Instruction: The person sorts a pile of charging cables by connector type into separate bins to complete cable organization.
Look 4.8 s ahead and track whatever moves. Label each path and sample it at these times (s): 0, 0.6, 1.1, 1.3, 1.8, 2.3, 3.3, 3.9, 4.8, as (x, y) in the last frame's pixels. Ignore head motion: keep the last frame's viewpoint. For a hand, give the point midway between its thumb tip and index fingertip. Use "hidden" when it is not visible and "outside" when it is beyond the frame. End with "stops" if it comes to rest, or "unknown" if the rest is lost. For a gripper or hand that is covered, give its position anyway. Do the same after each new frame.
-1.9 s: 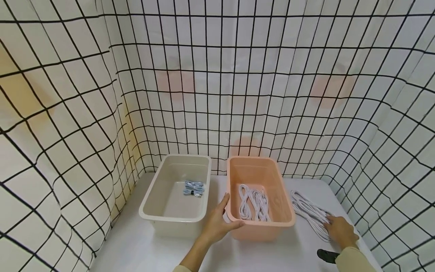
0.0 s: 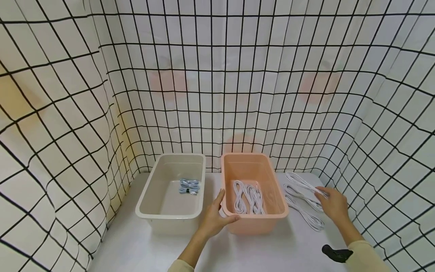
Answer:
bundled white charging cable: (306, 184) (293, 173) (273, 170) (266, 168) (246, 169) (236, 196) stops
right hand: (319, 190) (306, 179) (287, 174) (279, 173) (255, 170) (253, 171) (279, 175) (296, 185) (309, 215)

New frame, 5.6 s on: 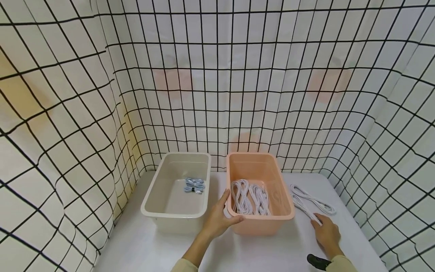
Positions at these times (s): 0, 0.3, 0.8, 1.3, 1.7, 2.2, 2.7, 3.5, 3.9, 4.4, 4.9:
bundled white charging cable: (307, 212) (309, 208) (314, 199) (308, 189) (300, 181) (283, 174) (248, 198) stops
right hand: (317, 216) (319, 214) (324, 205) (319, 195) (312, 187) (295, 179) (270, 174) (285, 177) (294, 177) (300, 180) (305, 185)

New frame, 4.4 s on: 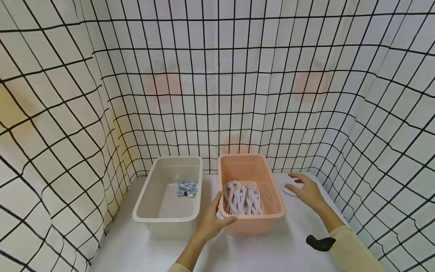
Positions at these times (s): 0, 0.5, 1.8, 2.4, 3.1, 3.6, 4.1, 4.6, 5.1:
bundled white charging cable: (301, 198) (301, 198) (301, 198) (298, 198) (303, 193) (307, 190) (308, 186) (306, 180) (296, 174)
right hand: (289, 178) (294, 183) (306, 198) (308, 203) (314, 200) (318, 197) (319, 193) (317, 188) (308, 182)

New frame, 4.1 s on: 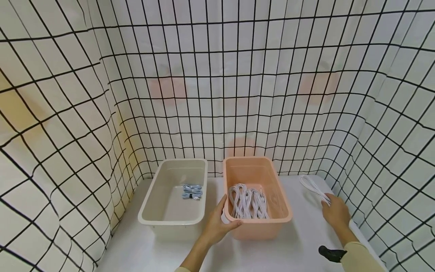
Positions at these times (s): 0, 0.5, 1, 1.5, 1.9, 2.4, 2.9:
bundled white charging cable: (316, 190) (313, 183) (304, 177) (287, 176) (272, 177) (264, 176) (259, 199)
right hand: (328, 197) (325, 192) (316, 186) (298, 183) (282, 184) (273, 182) unknown

